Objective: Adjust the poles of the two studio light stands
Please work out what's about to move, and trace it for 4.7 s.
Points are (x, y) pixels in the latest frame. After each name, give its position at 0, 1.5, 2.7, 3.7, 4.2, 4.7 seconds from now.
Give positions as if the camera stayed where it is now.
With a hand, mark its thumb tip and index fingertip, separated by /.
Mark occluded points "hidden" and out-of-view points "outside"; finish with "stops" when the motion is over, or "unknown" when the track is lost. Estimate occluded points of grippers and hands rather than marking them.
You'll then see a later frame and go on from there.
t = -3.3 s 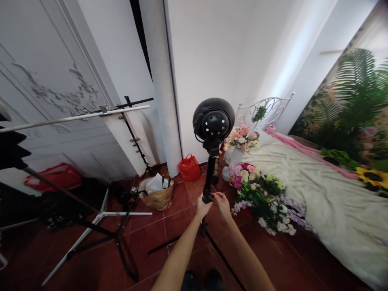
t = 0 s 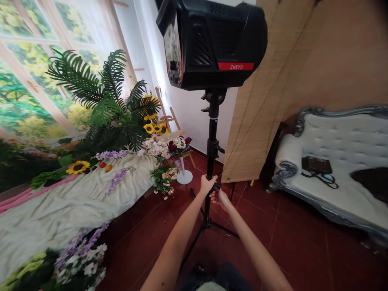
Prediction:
black light stand with ZHEYU studio light: (212, 150) (212, 149) (214, 138) (214, 169) stops

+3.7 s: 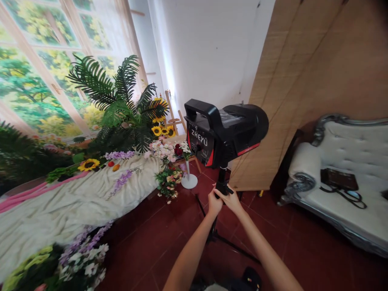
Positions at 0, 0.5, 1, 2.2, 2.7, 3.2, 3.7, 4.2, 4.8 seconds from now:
black light stand with ZHEYU studio light: (222, 179) (221, 179) (221, 180) (221, 180) (220, 180) (221, 181) (222, 180) (222, 188) (226, 190)
left hand: (223, 194)/(223, 192) (225, 194)/(224, 191) (225, 194)/(224, 190) (224, 194)/(223, 189) (224, 194)/(223, 189) (225, 194)/(224, 190) (226, 195)/(224, 191) (223, 221)/(221, 217) unknown
right hand: (216, 190)/(215, 184) (219, 193)/(219, 186) (231, 219)/(227, 206) (232, 206)/(230, 198) (233, 221)/(237, 213) (230, 198)/(230, 196) (230, 195)/(229, 193) (234, 198)/(231, 195) (236, 205)/(234, 201)

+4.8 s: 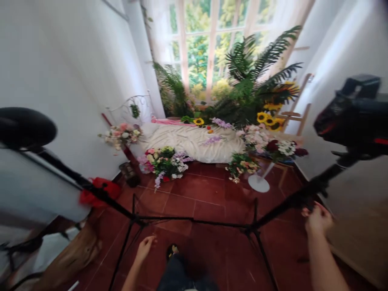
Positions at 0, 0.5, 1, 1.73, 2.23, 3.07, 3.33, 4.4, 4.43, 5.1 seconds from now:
left hand: (157, 235)/(155, 239) (93, 225)/(90, 226) (82, 193)/(75, 188) (87, 188)/(90, 190) (91, 189)/(92, 192) (89, 188)/(89, 192) (89, 187)/(89, 192) (89, 188)/(89, 191) (89, 188)/(89, 191) (85, 187)/(86, 188)
right hand: (317, 204)/(316, 203) (194, 195)/(199, 194) (104, 195)/(113, 187) (93, 196)/(92, 190) (90, 189)/(92, 191) (95, 189)/(101, 194) (91, 190)/(98, 195) (94, 190)/(92, 190) (95, 190)/(92, 190) (78, 196)/(79, 185)

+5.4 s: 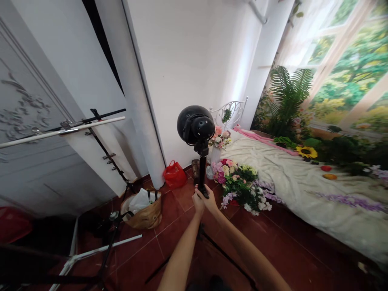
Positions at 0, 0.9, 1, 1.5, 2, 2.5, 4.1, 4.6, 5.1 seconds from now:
black light stand with round lamp: (202, 172) (202, 157) (202, 155) (202, 154) (205, 155) stops
right hand: (197, 190)/(197, 186) (197, 163)/(195, 162) (197, 161)/(196, 161) (197, 162)/(197, 159) (209, 203)/(205, 193) (207, 201)/(205, 191) (205, 190)/(205, 192) unknown

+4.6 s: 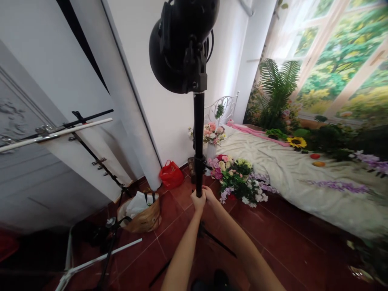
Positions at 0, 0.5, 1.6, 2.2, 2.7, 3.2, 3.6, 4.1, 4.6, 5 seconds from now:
black light stand with round lamp: (199, 156) (199, 157) (200, 158) (199, 159) (203, 164) (238, 237) hidden hidden hidden hidden

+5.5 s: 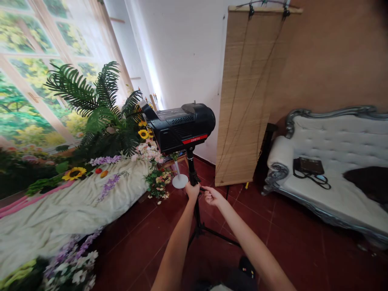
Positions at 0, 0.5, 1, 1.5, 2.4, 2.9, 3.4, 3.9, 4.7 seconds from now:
black light stand with ZHEYU studio light: (192, 171) (193, 171) (193, 169) (194, 174) (196, 154) (197, 149) (195, 151) (193, 151) (192, 150)
right hand: (203, 187)/(206, 189) (200, 192)/(202, 189) (188, 183)/(190, 176) (188, 181)/(186, 179) (180, 158)/(184, 164) (179, 153)/(182, 158) (198, 179)/(199, 176) (200, 192)/(202, 186) (202, 187)/(204, 197)

